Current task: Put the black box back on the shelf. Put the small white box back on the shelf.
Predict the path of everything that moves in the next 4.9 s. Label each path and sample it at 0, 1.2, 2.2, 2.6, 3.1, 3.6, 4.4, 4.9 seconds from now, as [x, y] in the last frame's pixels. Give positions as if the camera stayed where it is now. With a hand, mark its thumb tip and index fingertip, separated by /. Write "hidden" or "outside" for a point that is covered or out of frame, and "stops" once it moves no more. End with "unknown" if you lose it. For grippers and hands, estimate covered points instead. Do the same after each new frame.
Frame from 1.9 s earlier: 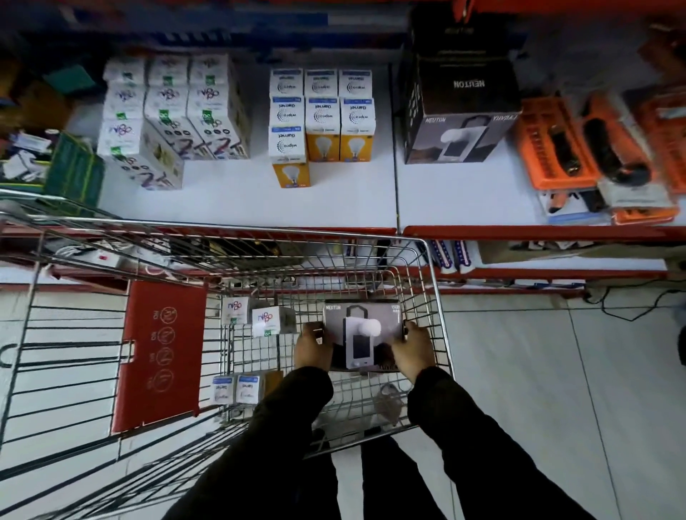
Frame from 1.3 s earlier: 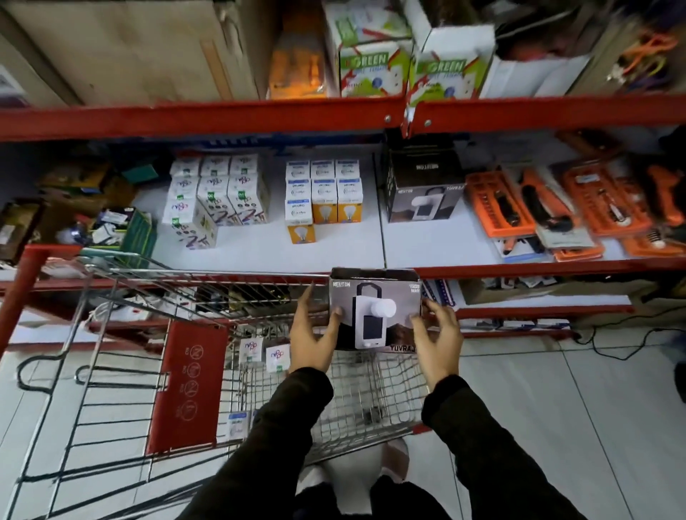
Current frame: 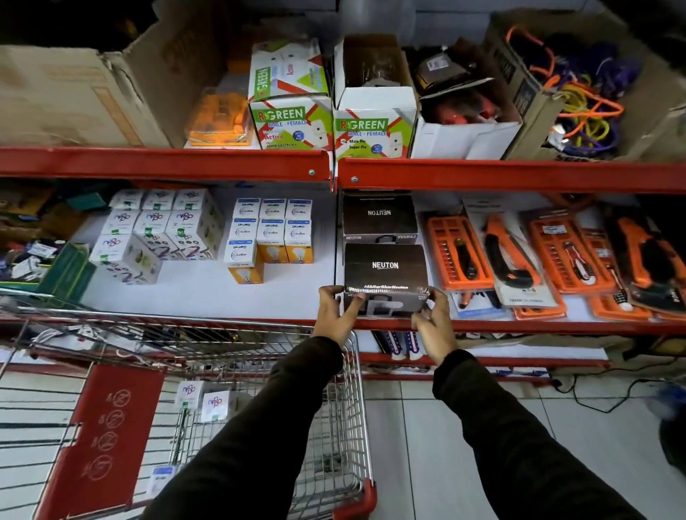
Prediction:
small white Nippo box: [190, 395] hidden [161, 398] [116, 337] [145, 265] [155, 259] stops
small white Nippo box: [219, 405] [219, 405] [194, 394] [157, 335] [175, 263] [180, 258] [188, 259] [188, 259]
left hand: [363, 294]/[346, 291] [187, 412]/[189, 378] [147, 415]/[163, 379] [108, 354]/[113, 307] [121, 271]/[139, 245] [126, 264]/[144, 240] [134, 363]/[154, 336] [169, 470]/[170, 422]
right hand: [414, 320]/[420, 290] [229, 414]/[242, 383] [179, 420]/[197, 373] [133, 363]/[158, 308] [173, 280]/[173, 247] [184, 260]/[181, 245] [175, 353]/[177, 331] [185, 489]/[197, 447]

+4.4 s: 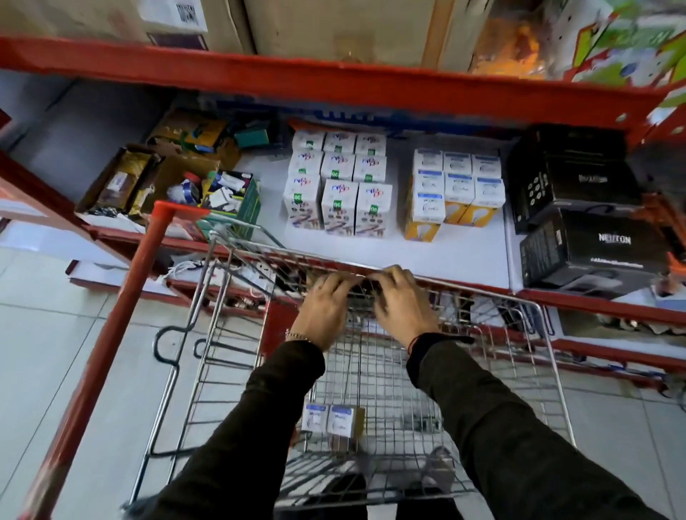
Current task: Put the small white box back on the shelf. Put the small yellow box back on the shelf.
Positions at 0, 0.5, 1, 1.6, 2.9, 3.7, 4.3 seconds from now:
small yellow bulb box: [314, 420] [323, 414] [336, 404] [430, 344] [477, 219] [456, 215] [458, 213]
small yellow bulb box: [344, 422] [341, 417] [358, 407] [464, 339] [492, 230] [486, 219] [488, 217]
left hand: [338, 302]/[356, 278] [328, 406]/[322, 362] [336, 418]/[334, 384] [432, 363]/[431, 324] [476, 227]/[465, 235] [462, 208]/[449, 229] [441, 217]/[444, 242]
right hand: [377, 298]/[374, 277] [349, 425]/[350, 389] [360, 427]/[366, 393] [468, 366]/[469, 323] [509, 233]/[515, 238] [499, 219]/[490, 232] [513, 224]/[493, 245]

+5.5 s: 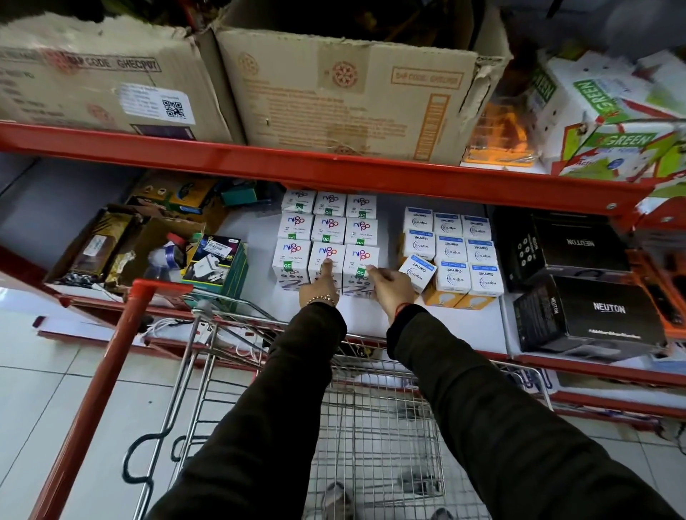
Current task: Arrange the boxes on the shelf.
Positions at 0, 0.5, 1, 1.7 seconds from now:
left hand: [332, 256]/[326, 281] [339, 270]/[337, 297] [414, 276]/[400, 298] [426, 270]/[405, 283]
right hand: [365, 267]/[363, 282] [390, 265]/[378, 286] [490, 298]/[498, 302] [480, 290]/[488, 288]

